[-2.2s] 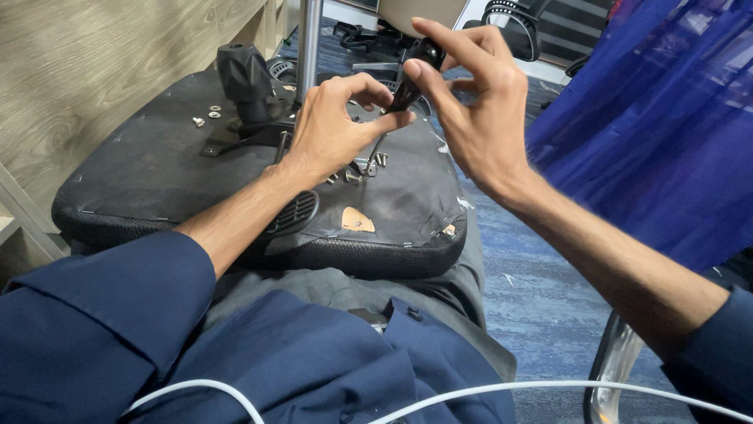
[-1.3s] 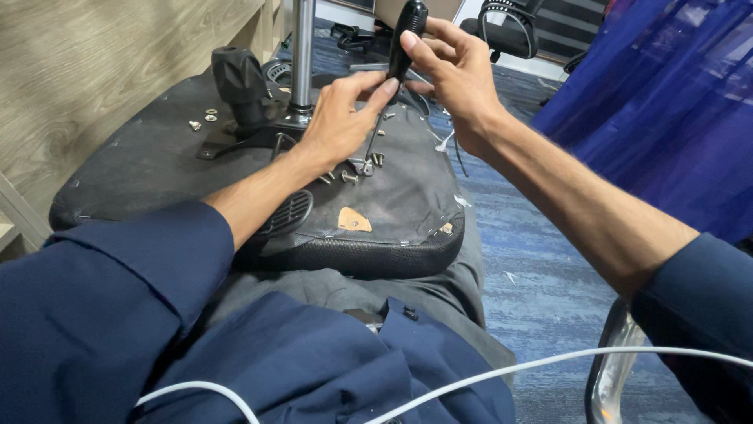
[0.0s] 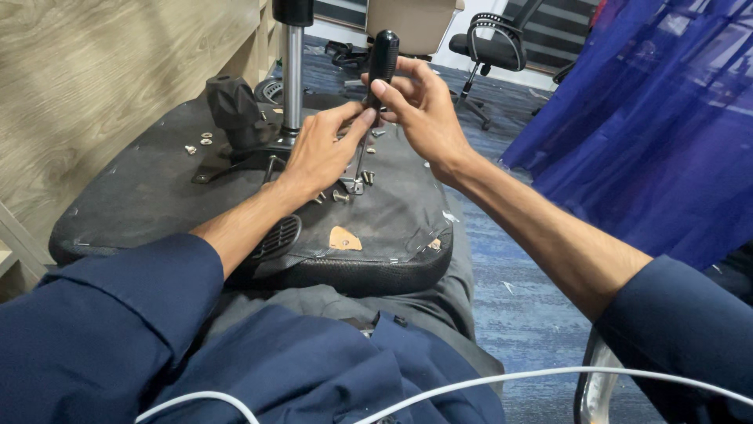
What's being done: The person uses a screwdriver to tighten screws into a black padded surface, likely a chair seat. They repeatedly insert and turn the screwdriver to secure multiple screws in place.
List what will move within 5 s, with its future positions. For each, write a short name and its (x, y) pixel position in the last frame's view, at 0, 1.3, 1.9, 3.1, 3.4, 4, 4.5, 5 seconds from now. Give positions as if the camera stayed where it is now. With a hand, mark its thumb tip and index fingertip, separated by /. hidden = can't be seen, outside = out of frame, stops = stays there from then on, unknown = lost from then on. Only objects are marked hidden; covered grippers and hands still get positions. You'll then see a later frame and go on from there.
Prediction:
left hand: (257, 114)/(278, 100) (235, 169)/(228, 134) (236, 155)/(234, 121) (237, 164)/(230, 129) (244, 131)/(247, 104) (246, 138)/(248, 105) (246, 128)/(255, 106) (245, 139)/(253, 109)
right hand: (505, 157)/(512, 121) (505, 218)/(556, 190) (523, 188)/(558, 161) (524, 179)/(557, 146) (527, 188)/(555, 153) (515, 149)/(519, 107) (514, 152)/(520, 112) (523, 156)/(529, 118)

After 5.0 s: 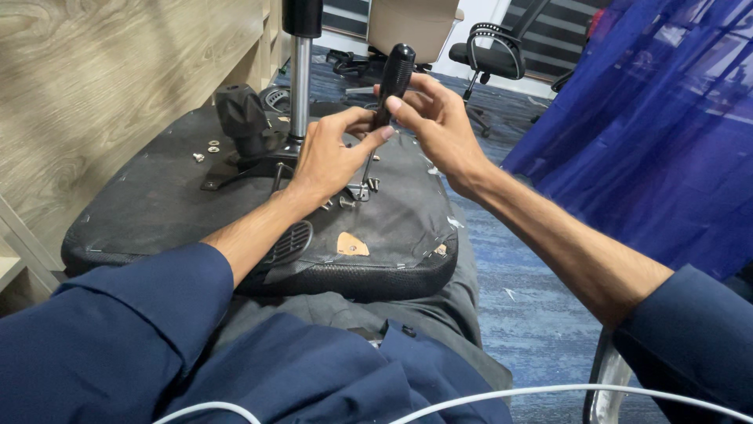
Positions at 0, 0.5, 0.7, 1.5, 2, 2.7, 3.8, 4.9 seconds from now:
black-handled screwdriver: (385, 111) (387, 112) (386, 120) (387, 109) (386, 108) (385, 112) (394, 116) (413, 111)
left hand: (247, 147)/(255, 118) (240, 162)/(240, 130) (251, 158)/(254, 124) (250, 144)/(255, 112) (248, 130)/(261, 108) (244, 174)/(242, 140) (256, 165)/(272, 132) (249, 183)/(245, 148)
right hand: (523, 162)/(529, 126) (524, 189)/(540, 152) (521, 187)/(539, 152) (525, 186)/(549, 154) (523, 192)/(551, 161) (518, 210)/(549, 172) (514, 152)/(517, 117) (541, 146)/(548, 116)

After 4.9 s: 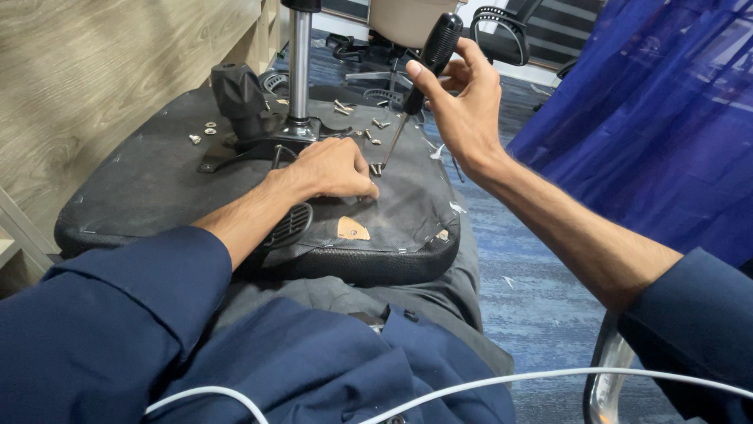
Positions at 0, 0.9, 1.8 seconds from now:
black-handled screwdriver: (415, 98) (415, 120) (414, 118)
left hand: (246, 171)/(242, 134) (212, 181)/(211, 136) (99, 270)/(85, 218)
right hand: (546, 135)/(555, 103) (556, 184)/(602, 158) (562, 148)/(586, 117)

